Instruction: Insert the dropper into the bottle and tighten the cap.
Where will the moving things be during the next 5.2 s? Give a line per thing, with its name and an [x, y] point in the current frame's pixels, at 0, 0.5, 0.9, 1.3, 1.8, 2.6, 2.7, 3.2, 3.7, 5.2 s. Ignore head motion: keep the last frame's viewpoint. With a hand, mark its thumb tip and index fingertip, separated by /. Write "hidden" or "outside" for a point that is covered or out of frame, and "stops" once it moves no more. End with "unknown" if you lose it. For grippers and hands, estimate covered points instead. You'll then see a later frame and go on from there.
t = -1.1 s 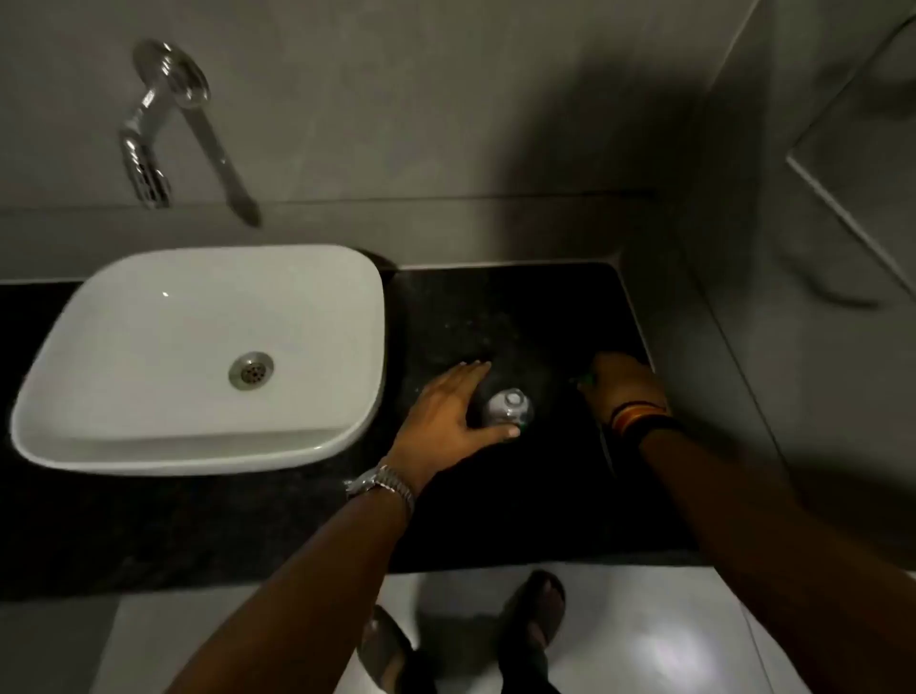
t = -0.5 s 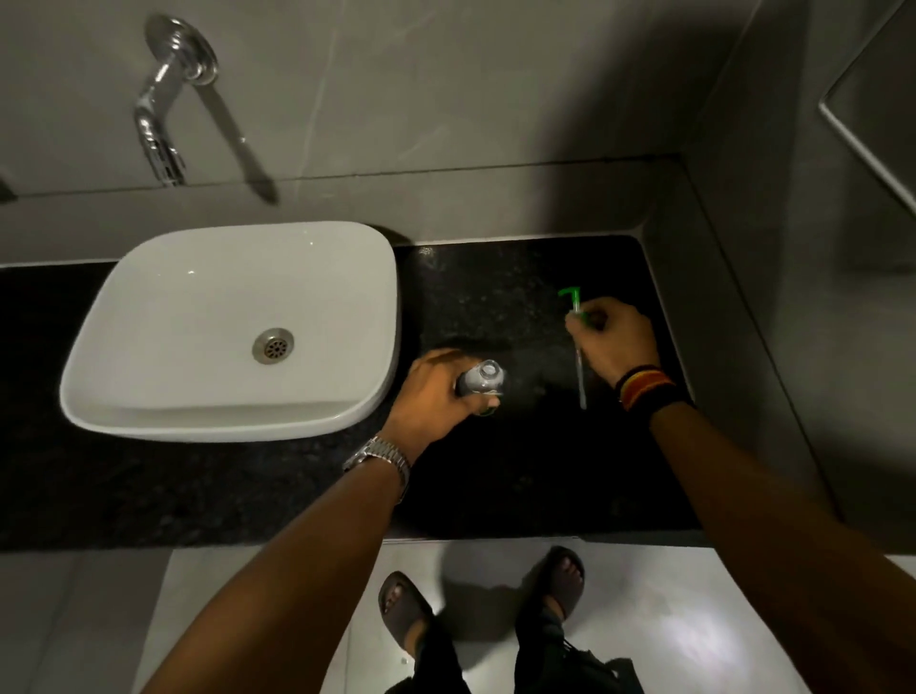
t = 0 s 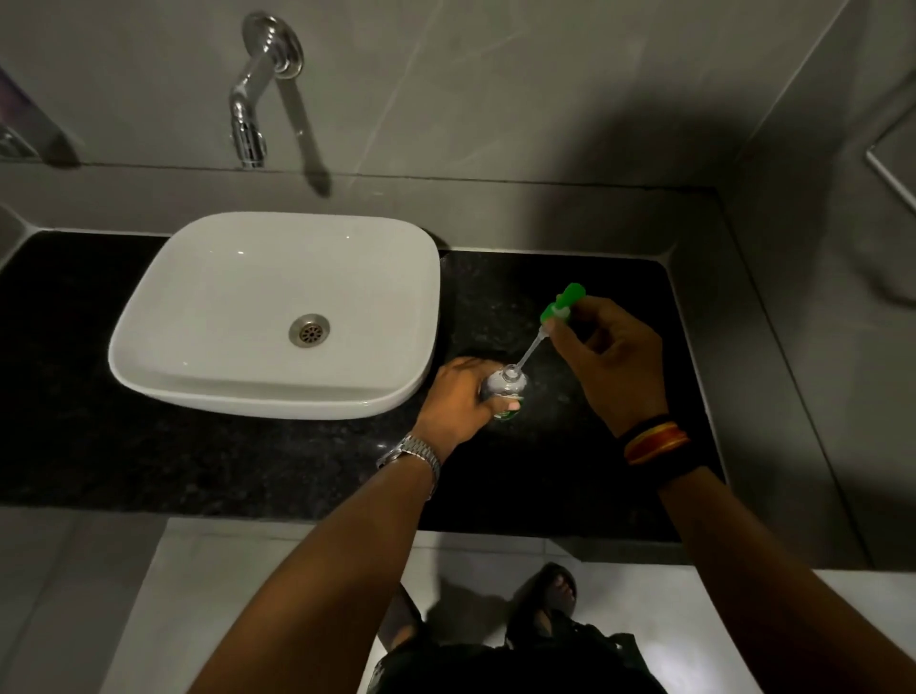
green pump cap with tube: [555, 312] [514, 369] [514, 364] [523, 366] [522, 371] [521, 363] [521, 358] [524, 362] stops
right hand: [554, 318]/[559, 304] [510, 382]/[517, 363] [499, 387]/[517, 360] [509, 383]/[525, 359] [510, 387]/[520, 369] [511, 384]/[520, 371] [510, 383]/[528, 380] [509, 385]/[522, 366] [534, 351]/[531, 352] [504, 364]/[535, 382]

